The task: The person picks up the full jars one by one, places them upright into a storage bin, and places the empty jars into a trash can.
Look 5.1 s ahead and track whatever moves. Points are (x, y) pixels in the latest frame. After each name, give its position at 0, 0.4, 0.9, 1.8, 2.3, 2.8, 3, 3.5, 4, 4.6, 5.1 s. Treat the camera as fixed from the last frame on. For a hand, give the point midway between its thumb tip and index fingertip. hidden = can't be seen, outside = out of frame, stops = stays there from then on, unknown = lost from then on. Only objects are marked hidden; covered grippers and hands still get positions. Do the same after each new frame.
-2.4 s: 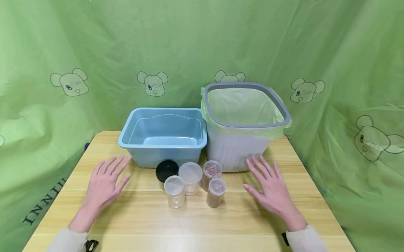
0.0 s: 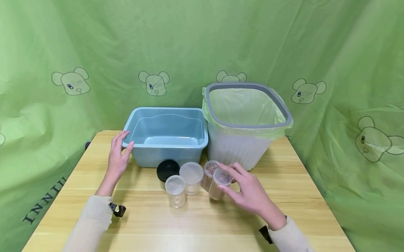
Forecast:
narrow clear jar with brown contents: (220, 184) (220, 173) (211, 151) (183, 127) (179, 124) (180, 128) (181, 130) (181, 133) (180, 136) (180, 139) (181, 139)
right hand: (228, 174) (228, 162) (219, 140) (191, 115) (187, 112) (188, 118) (189, 120) (189, 126) (188, 131) (188, 136) (189, 137)

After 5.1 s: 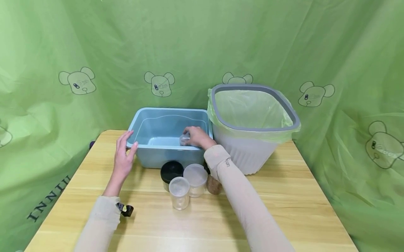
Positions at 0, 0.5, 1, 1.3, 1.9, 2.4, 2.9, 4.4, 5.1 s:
wider clear jar with reddish-brown contents: (214, 183) (214, 183) (214, 183) (214, 183) (214, 183) (218, 179) (219, 179) (213, 155) (187, 130)
right hand: (194, 138) (193, 132) (196, 137) (214, 152) (228, 166) (226, 170) (226, 171) (221, 147) (195, 119)

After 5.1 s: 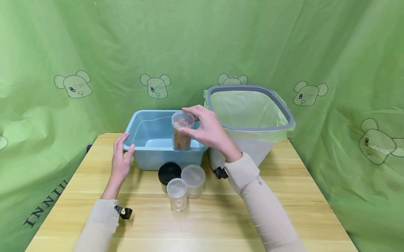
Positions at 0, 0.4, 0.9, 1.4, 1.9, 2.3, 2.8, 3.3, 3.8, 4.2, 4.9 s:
wider clear jar with reddish-brown contents: (182, 130) (172, 126) (167, 131) (166, 137) (166, 140) (166, 141) (165, 143) (166, 143) (170, 143) stops
right hand: (191, 120) (181, 115) (176, 121) (175, 131) (175, 136) (175, 137) (174, 139) (175, 140) (175, 139) (177, 134) (201, 151)

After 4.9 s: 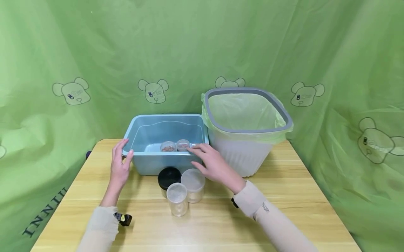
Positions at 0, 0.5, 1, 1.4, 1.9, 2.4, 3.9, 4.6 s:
left hand: (142, 144) (141, 144) (147, 147) (171, 169) (188, 186) (190, 190) stops
right hand: (199, 155) (204, 158) (205, 158) (205, 158) (215, 143) (258, 121) (290, 116) (291, 118)

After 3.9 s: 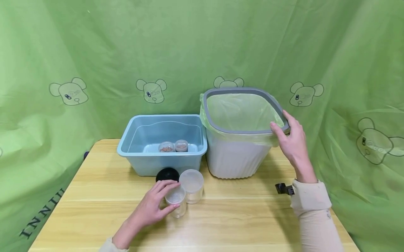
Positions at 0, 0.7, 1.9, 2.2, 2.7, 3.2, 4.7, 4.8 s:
tall empty clear jar: (176, 200) (176, 200) (166, 159) (167, 132) (186, 103) (219, 108) hidden hidden
left hand: (190, 193) (190, 192) (173, 148) (168, 120) (183, 92) (219, 98) (235, 117) (235, 117)

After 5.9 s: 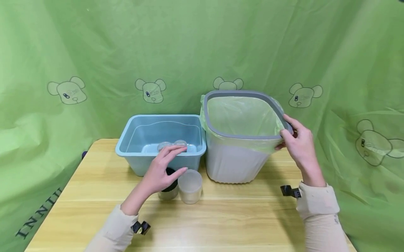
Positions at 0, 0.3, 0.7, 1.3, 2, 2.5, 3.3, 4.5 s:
empty jar with black lid: (168, 185) (168, 185) (168, 183) (167, 184) (166, 179) (165, 169) (178, 135) (230, 106)
left hand: (197, 158) (190, 172) (182, 178) (181, 180) (179, 173) (176, 163) (188, 132) (240, 103)

